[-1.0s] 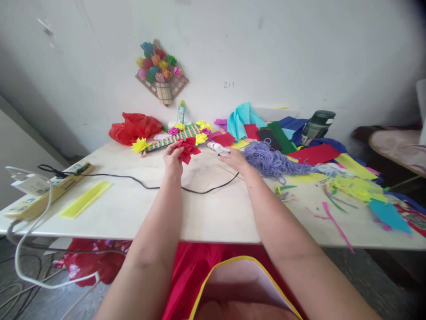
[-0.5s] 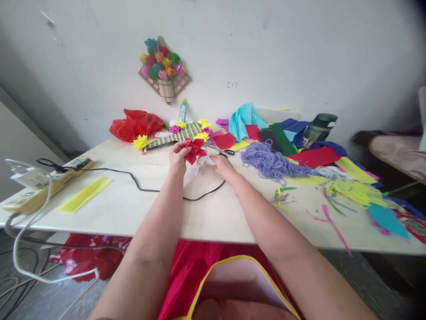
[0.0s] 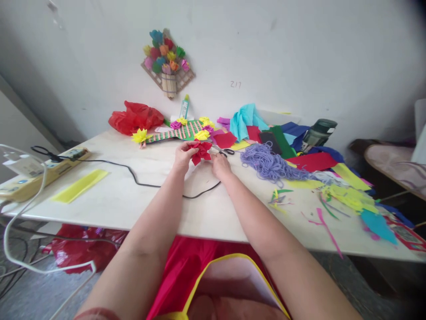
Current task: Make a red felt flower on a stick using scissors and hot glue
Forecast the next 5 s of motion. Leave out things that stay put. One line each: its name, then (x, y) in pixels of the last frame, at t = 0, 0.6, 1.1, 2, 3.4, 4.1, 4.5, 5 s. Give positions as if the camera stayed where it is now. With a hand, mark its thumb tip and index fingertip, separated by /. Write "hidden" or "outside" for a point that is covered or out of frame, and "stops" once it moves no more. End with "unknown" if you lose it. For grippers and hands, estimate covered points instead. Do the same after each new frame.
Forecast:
red felt flower: (201, 152) (205, 157) (206, 157) (204, 157) (205, 160) stops
thin wooden stick: (241, 182) (241, 182) (236, 169) (228, 146) (220, 151) stops
left hand: (199, 149)/(196, 144) (204, 154)/(201, 149) (204, 154)/(201, 149) (203, 154)/(201, 148) (204, 155)/(202, 150) (205, 155)/(203, 150) (205, 156)/(204, 151) (207, 158)/(206, 153)
right hand: (214, 164)/(211, 157) (226, 163)/(223, 162) unknown

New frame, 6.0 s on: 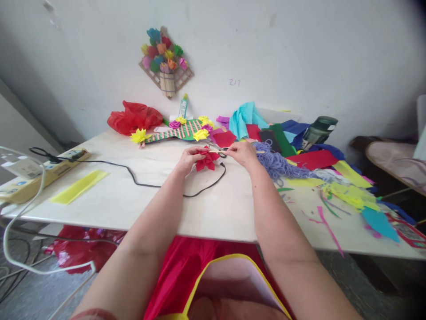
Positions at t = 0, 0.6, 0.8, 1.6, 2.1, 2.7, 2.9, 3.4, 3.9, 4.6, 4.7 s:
thin wooden stick: (219, 152) (218, 153) (218, 153) (219, 153) (221, 149) (225, 140) (227, 138) (224, 138) stops

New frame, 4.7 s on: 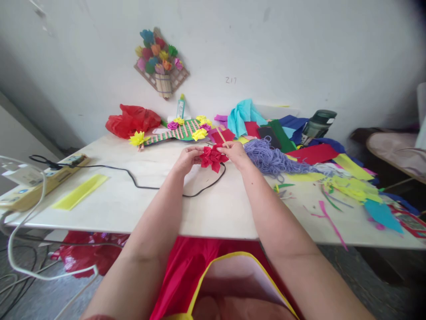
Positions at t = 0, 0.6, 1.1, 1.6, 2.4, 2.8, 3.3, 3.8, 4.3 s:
red felt flower: (212, 158) (213, 158) (211, 161) (210, 166) (205, 162) stops
thin wooden stick: (222, 137) (222, 136) (218, 138) (217, 152) (214, 146) (214, 147) (214, 149) stops
left hand: (203, 153)/(204, 151) (205, 157)/(205, 153) (206, 152)/(207, 152) (211, 156)/(206, 159) (207, 153)/(202, 156) stops
right hand: (216, 149)/(223, 150) (216, 148)/(224, 150) (213, 151)/(219, 153) (210, 155)/(216, 157) (212, 149)/(216, 156) (211, 150)/(209, 151) (210, 152)/(207, 151) stops

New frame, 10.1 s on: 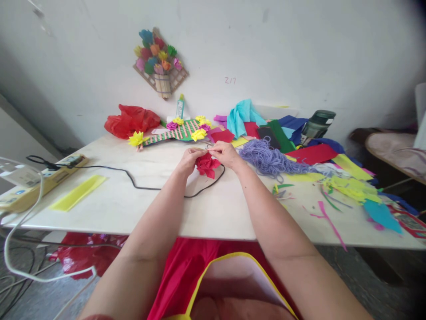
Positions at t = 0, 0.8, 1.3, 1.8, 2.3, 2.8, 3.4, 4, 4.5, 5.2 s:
left hand: (209, 153)/(202, 159) (208, 153)/(203, 158) (209, 153)/(205, 157) (211, 150)/(206, 156) (210, 149)/(205, 156) (210, 150)/(206, 156) (209, 151)/(206, 154) stops

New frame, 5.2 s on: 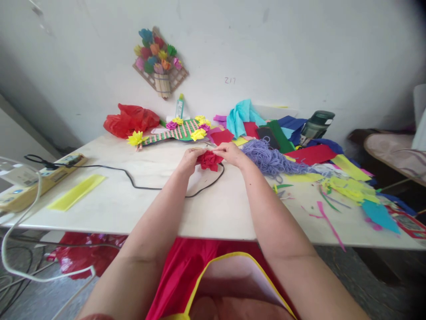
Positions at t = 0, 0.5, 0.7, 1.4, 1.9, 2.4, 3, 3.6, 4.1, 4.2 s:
left hand: (209, 149)/(207, 152) (206, 155)/(208, 154) (206, 157)/(208, 153) (207, 154)/(204, 153) (204, 148)/(206, 150) (208, 147)/(205, 151) (207, 147)/(205, 149) (210, 154)/(207, 146) (212, 157)/(208, 148) (213, 157)/(208, 148)

